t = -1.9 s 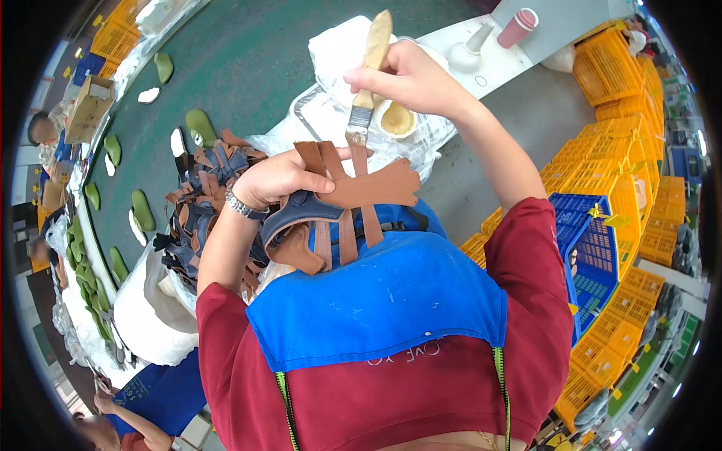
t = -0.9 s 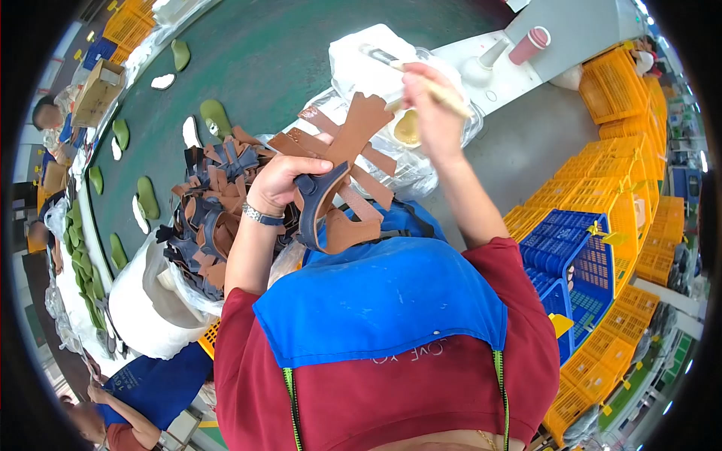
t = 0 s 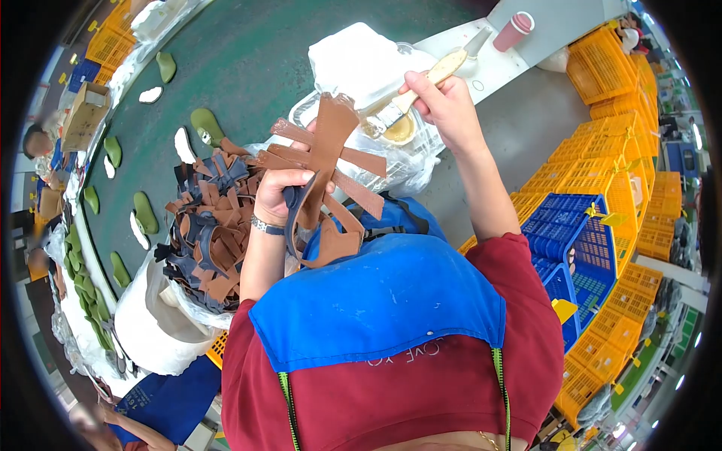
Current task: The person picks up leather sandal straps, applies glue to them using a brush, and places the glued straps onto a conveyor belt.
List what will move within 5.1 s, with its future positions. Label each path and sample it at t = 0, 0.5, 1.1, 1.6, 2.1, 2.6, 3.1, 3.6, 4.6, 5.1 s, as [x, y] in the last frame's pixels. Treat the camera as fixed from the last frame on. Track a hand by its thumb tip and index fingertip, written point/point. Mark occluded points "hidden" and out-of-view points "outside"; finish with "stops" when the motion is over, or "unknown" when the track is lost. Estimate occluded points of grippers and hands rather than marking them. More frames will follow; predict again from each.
wooden-handled glue brush: [415, 92] [382, 52] [424, 71] [420, 114] [446, 120] [441, 117] [389, 126] [409, 120] [413, 128] [392, 135]
brown and navy leather sandal upper: [322, 167] [336, 171] [305, 162] [302, 162] [296, 161] [284, 160] [289, 148] [266, 129] [251, 129] [262, 130]
left hand: [304, 178]/[324, 128] [320, 178]/[330, 132] [292, 169]/[315, 127] [288, 172]/[318, 135] [279, 164]/[304, 145] [259, 169]/[287, 147] [232, 158]/[290, 123] [299, 164]/[294, 134] [289, 169]/[288, 137] [307, 169]/[306, 147]
right hand: [410, 75]/[402, 91] [366, 46]/[375, 61] [423, 55]/[406, 65] [422, 122]/[403, 115] [454, 127]/[436, 121] [443, 124]/[425, 114] [352, 146]/[374, 129] [408, 123]/[402, 118] [404, 120]/[395, 120] [376, 135]/[372, 134]

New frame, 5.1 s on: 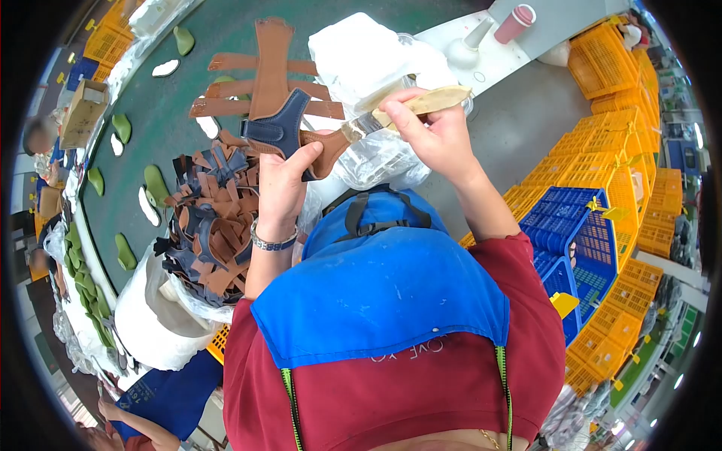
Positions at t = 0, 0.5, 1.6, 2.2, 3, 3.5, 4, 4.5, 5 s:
wooden-handled glue brush: [406, 109] [408, 107] [414, 31] [335, 46] [393, 110] [351, 123] [226, 106] [323, 51] [345, 59]
brown and navy leather sandal upper: [274, 104] [270, 104] [293, 144] [318, 166] [183, 131] [195, 119] stops
brown and navy leather sandal upper: hidden hidden hidden hidden hidden [146, 172] [205, 199] [285, 124] [297, 132]
left hand: [318, 145]/[317, 123] [313, 139]/[311, 120] [220, 125]/[226, 108] [249, 136]/[262, 118] [149, 170]/[147, 168] [131, 180]/[131, 181] [205, 192]/[229, 178] [227, 128]/[277, 110] [267, 131]/[293, 113]
right hand: [391, 109]/[386, 109] [391, 105]/[384, 104] [432, 10]/[400, 18] [311, 49]/[304, 55] [396, 96]/[387, 102] [352, 108]/[344, 116] [231, 155]/[225, 114] [297, 82]/[306, 65] [313, 86]/[323, 76]

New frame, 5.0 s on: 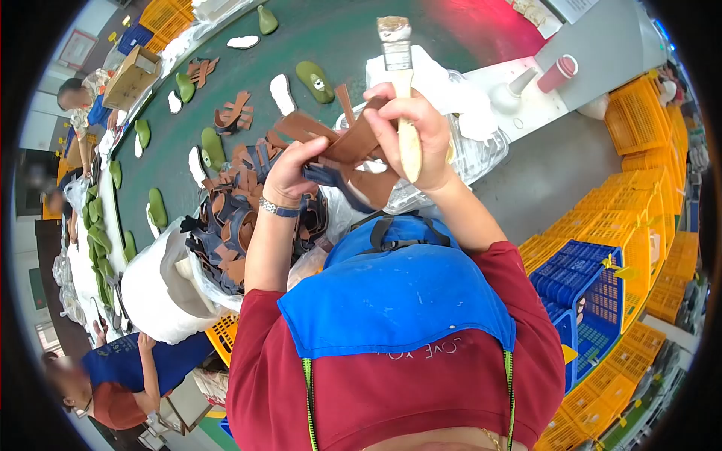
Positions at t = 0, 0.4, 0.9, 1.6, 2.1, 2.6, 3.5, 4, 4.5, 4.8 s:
wooden-handled glue brush: [403, 96] [437, 99] [457, 146] [481, 152] [472, 117] [446, 119] [443, 96] [444, 81] [411, 96] [473, 80]
brown and navy leather sandal upper: [347, 149] [355, 130] [325, 143] [344, 166] [384, 193] [383, 198] [380, 202] [370, 203] [373, 236] [368, 191]
left hand: [319, 142]/[343, 130] [346, 136]/[355, 115] [322, 141]/[317, 125] [341, 164]/[340, 142] [391, 186]/[398, 161] [391, 191]/[401, 168] [390, 166]/[401, 174] [380, 155]/[393, 172] [400, 199]/[401, 216] [368, 156]/[384, 170]
right hand: [371, 113]/[383, 108] [416, 105]/[422, 87] [450, 138]/[455, 152] [483, 140]/[474, 148] [458, 111]/[447, 117] [433, 118]/[430, 120] [430, 89]/[424, 93] [446, 63]/[437, 71] [397, 92]/[394, 95] [473, 72]/[453, 75]

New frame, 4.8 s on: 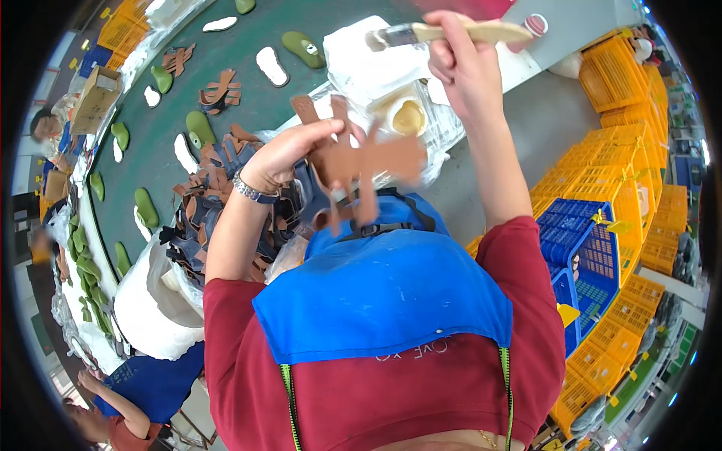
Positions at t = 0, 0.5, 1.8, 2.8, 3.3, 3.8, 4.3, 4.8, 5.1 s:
wooden-handled glue brush: [449, 33] [382, 76] [444, 73] [425, 96] [411, 98] [379, 125] [378, 96] [358, 114] [347, 112]
brown and navy leather sandal upper: [347, 163] [327, 130] [299, 148] [281, 162] [279, 165] [270, 164] [246, 162] [227, 173] [223, 179]
left hand: [344, 126]/[362, 140] [327, 126]/[341, 127] [277, 130]/[304, 118] [255, 141]/[285, 120] [251, 150]/[282, 133] [250, 161]/[286, 134] [217, 164]/[250, 130] [196, 171]/[220, 134] [193, 173]/[215, 143]
right hand: [448, 24]/[427, 30] [362, 88]/[366, 64] [457, 58]/[435, 64] [428, 87]/[413, 81] [431, 98]/[411, 84] [369, 113]/[357, 116] [377, 95]/[367, 80] [349, 122]/[350, 97] [324, 113]/[335, 94]

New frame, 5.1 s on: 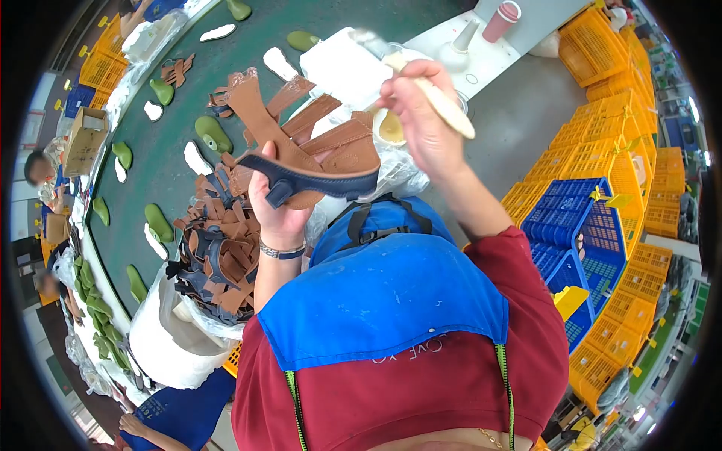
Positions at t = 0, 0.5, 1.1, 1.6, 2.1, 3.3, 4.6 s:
wooden-handled glue brush: [417, 83] [378, 115] [392, 98] [390, 110] [386, 115] [356, 126] [289, 100]
brown and navy leather sandal upper: [291, 156] [291, 135] [252, 114] [260, 112] [259, 116] [272, 122] [251, 117]
left hand: [260, 151]/[283, 121] [236, 141]/[283, 106] [267, 128]/[275, 111] [286, 132]/[285, 120] [282, 132]/[286, 125] [280, 139]/[286, 124] [268, 147]/[246, 119]
right hand: [401, 84]/[404, 71] [342, 128]/[365, 104] [376, 104]/[388, 92] [384, 106]/[378, 103] [360, 114]/[359, 112] [337, 129]/[339, 128] [271, 126]/[265, 112]

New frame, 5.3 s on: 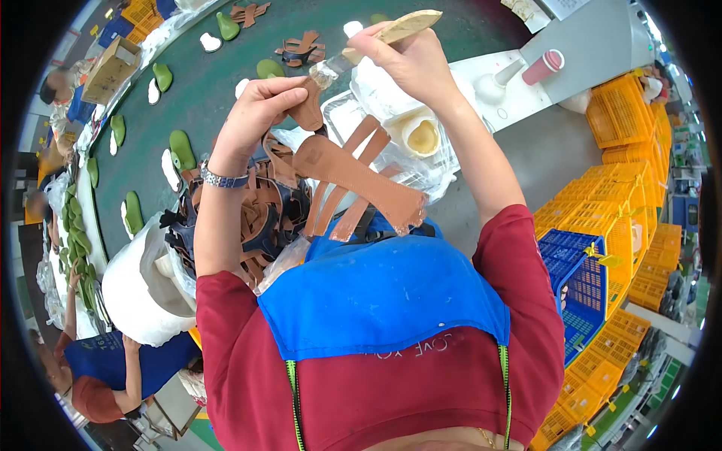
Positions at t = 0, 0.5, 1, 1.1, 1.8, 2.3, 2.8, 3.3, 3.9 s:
wooden-handled glue brush: [375, 43] [352, 49] [416, 92] [418, 94] [406, 98] [362, 103] [322, 118] [325, 116] [329, 114]
brown and navy leather sandal upper: [338, 167] [323, 169] [209, 115] stops
brown and navy leather sandal upper: hidden hidden [238, 226] [238, 226] [220, 210] [190, 205] [204, 195] stops
brown and navy leather sandal upper: hidden hidden hidden hidden hidden [289, 263] [289, 263] [274, 240] [212, 235]
left hand: [305, 92]/[313, 83] [282, 101]/[292, 93] [184, 130]/[170, 128] [198, 134]/[189, 128] [205, 217]/[198, 209] [145, 229]/[141, 229] [190, 247]/[176, 245] [286, 265]/[273, 243] [217, 245]/[213, 246]
right hand: [355, 44]/[355, 42] [336, 48]/[339, 49] [414, 80]/[407, 86] [417, 82]/[408, 88] [406, 85]/[396, 91] [357, 97]/[345, 96] [320, 117]/[311, 114] unknown

